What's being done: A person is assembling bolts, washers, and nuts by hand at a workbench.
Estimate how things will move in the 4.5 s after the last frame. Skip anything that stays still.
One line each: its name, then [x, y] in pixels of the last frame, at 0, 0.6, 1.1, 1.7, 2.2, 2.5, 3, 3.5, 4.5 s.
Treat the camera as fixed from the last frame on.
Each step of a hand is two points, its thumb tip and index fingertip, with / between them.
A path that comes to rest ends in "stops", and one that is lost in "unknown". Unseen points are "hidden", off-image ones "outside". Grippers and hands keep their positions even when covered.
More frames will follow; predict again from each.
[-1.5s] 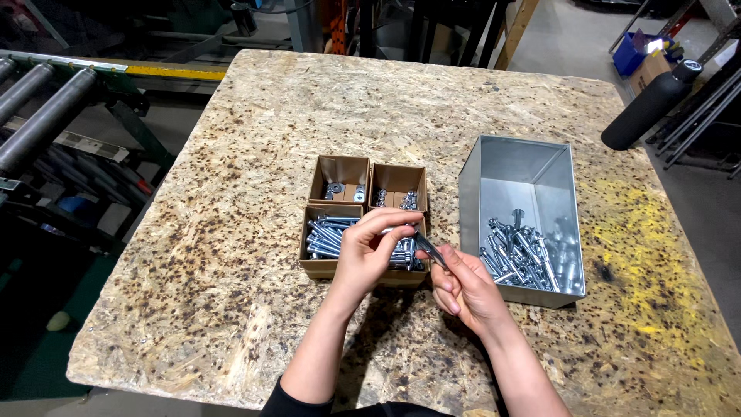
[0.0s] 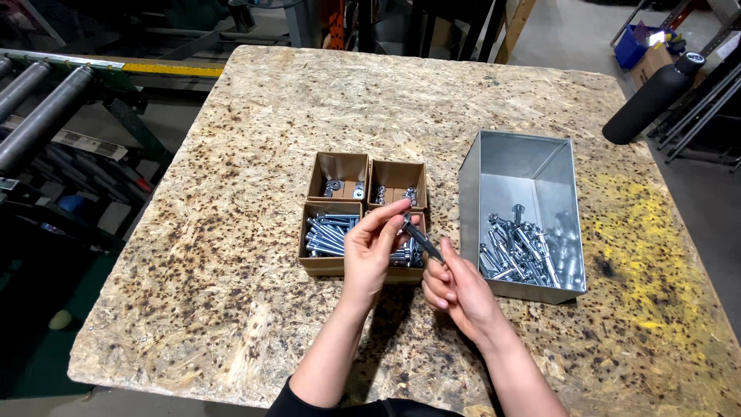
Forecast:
steel anchor bolt with sleeve: [423, 241] [432, 239] [435, 240] [436, 239] [420, 240] [411, 227] [414, 219] stops
left hand: [402, 217]/[408, 200] [411, 222]/[410, 198] [422, 222]/[420, 198] [416, 221]/[429, 208] [403, 210]/[409, 198] [384, 204]/[388, 191] [383, 203]/[384, 186] [383, 204]/[383, 185] [390, 206]/[391, 187]
right hand: [449, 239]/[449, 281] [452, 238]/[440, 267] [455, 237]/[447, 269] [459, 237]/[455, 276] [442, 234]/[418, 261] [431, 250]/[432, 240] [435, 238]/[434, 228] [437, 237]/[434, 225] [437, 236]/[425, 232]

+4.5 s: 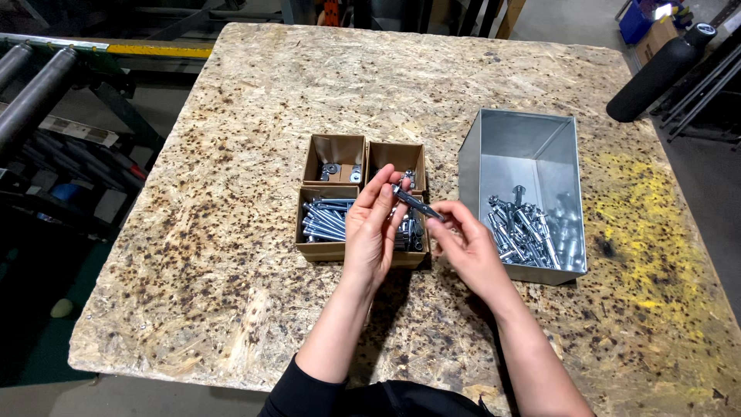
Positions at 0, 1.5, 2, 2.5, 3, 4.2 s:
long steel bolt: hidden hidden hidden hidden [361, 205] [394, 188]
left hand: [388, 189]/[389, 169] [335, 234]/[338, 219] [339, 222]/[342, 214] [333, 214]/[333, 217] [381, 193]/[384, 184] [369, 196]/[373, 192]
right hand: [437, 220]/[425, 215] [479, 221]/[481, 212] [487, 226]/[485, 218] [489, 226]/[485, 217] [443, 223]/[445, 203] [384, 236]/[385, 228]

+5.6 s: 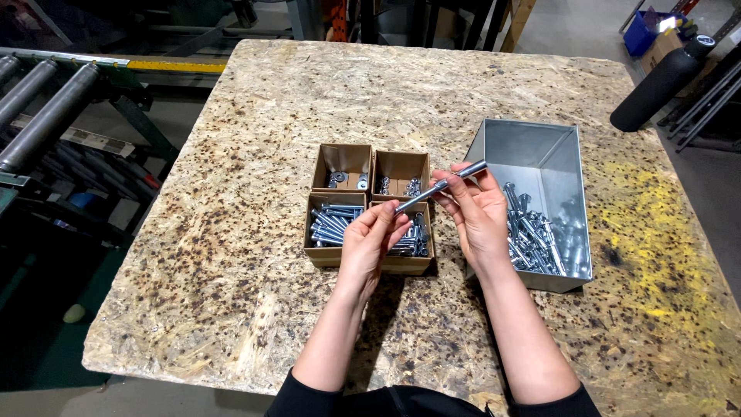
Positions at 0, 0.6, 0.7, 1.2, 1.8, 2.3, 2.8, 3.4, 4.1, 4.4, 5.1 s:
long steel bolt: [419, 198] [378, 181] [374, 182] [371, 180] [372, 178] [407, 187] [417, 199] [410, 191] [398, 189] stops
steel sleeve tube: [465, 174] [380, 176] [376, 176] [373, 176] [374, 175] [410, 184] [419, 196] [411, 189] [399, 187] stops
flat steel washer: hidden hidden hidden hidden hidden [409, 153] [435, 172] [424, 172] [412, 169] stops
left hand: [391, 204]/[399, 204] [366, 200]/[373, 194] [362, 199]/[367, 194] [357, 196]/[365, 194] [358, 198]/[365, 194] [388, 204]/[393, 202] [399, 212]/[404, 207] [390, 207]/[397, 205] [379, 203]/[387, 203] stops
right hand: [453, 176]/[458, 166] [400, 141]/[391, 136] [374, 148]/[369, 141] [340, 189]/[341, 181] [342, 181]/[337, 183] [417, 158]/[414, 147] [437, 179]/[442, 170] [433, 150]/[432, 142] [396, 195]/[395, 193] [388, 195]/[391, 193] [385, 189]/[384, 188]

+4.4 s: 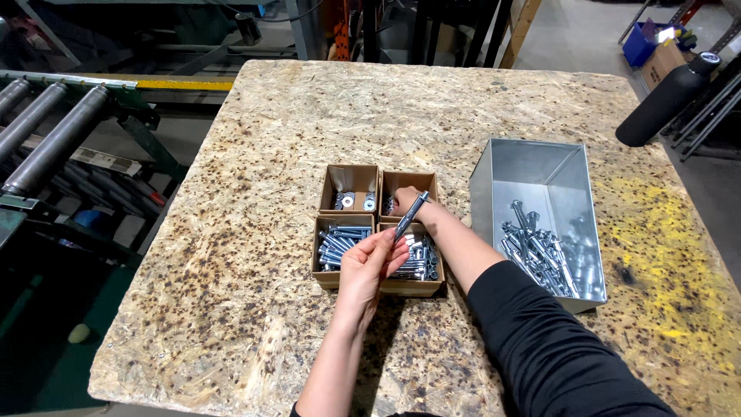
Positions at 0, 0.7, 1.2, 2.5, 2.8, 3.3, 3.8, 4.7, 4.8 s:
long steel bolt: [410, 217] [409, 217] [422, 222] [445, 235] stops
steel sleeve tube: [411, 214] [410, 215] [423, 219] [448, 234] stops
flat steel washer: [424, 197] [423, 199] [436, 203] [465, 223] stops
small steel hex nut: hidden hidden [465, 185] [470, 221] [469, 221] [473, 224] [471, 220] [473, 228] [471, 227]
left hand: [391, 231]/[399, 230] [391, 233]/[398, 232] [402, 237]/[409, 235] [423, 247]/[423, 240] [420, 245]/[422, 239] [424, 246]/[426, 241] [417, 244]/[420, 239] stops
right hand: [395, 214]/[398, 212] [392, 208]/[391, 207] [467, 185]/[464, 180] [467, 209]/[485, 244] [471, 223]/[462, 213] [475, 220]/[470, 230] [478, 212]/[476, 239] [480, 221]/[476, 225] [475, 234]/[470, 220]

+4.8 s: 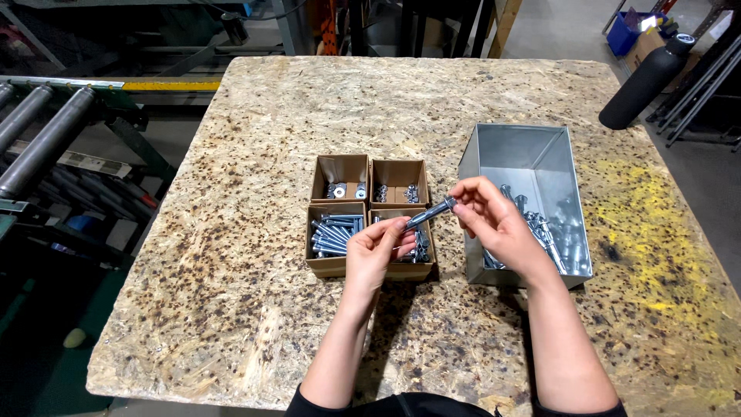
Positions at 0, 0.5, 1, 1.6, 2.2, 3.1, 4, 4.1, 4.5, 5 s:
long steel bolt: [428, 214] [433, 218] [429, 216] [438, 222] [468, 199] [507, 215] hidden hidden hidden hidden
steel sleeve tube: [430, 213] [434, 218] [430, 216] [438, 222] [466, 200] [507, 215] hidden hidden hidden hidden
flat steel washer: [449, 203] hidden hidden [456, 217] [493, 188] hidden hidden hidden hidden hidden
small steel hex nut: [454, 202] hidden hidden hidden [497, 186] hidden hidden hidden hidden hidden
left hand: [403, 223]/[408, 219] [410, 224]/[410, 219] [402, 221]/[404, 217] [416, 230]/[419, 225] [404, 221]/[404, 207] [364, 229]/[360, 213] [335, 249]/[331, 233] [334, 245]/[327, 232] [341, 243]/[336, 234] [351, 214]/[343, 215]
right hand: [458, 207]/[453, 195] [454, 196]/[460, 235] [451, 204]/[461, 228] [451, 202]/[481, 230] [471, 197]/[466, 190] [504, 225]/[513, 217] [488, 217]/[483, 208] [486, 219]/[481, 212] [470, 219]/[465, 211] [419, 227]/[410, 217]

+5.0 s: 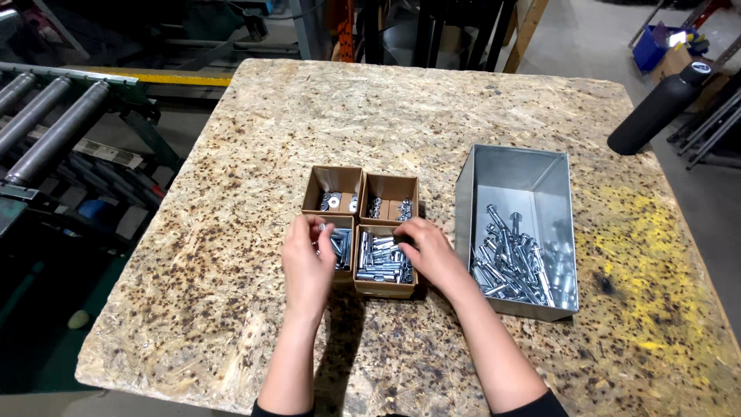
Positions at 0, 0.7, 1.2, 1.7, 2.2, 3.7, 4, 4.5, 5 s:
long steel bolt: [321, 227] [364, 206] [392, 219] [418, 231] [423, 227] [350, 203] [352, 204] [354, 205] [383, 214]
steel sleeve tube: hidden hidden [448, 203] [465, 205] [451, 210] [352, 200] [355, 200] [356, 202] [386, 211]
left hand: [331, 230]/[323, 230] [338, 222]/[346, 216] [365, 236]/[373, 228] [392, 243]/[400, 236] [395, 243]/[405, 238] [330, 221]/[339, 216] [333, 221]/[341, 215] [333, 224]/[341, 216] [360, 231]/[366, 222]
right hand: [401, 246]/[393, 234] [398, 255]/[389, 254] [434, 221]/[431, 209] [449, 217]/[446, 202] [438, 225]/[433, 210] [333, 204]/[326, 201] [329, 211]/[329, 205] [332, 199]/[328, 204] [392, 185]/[389, 173]

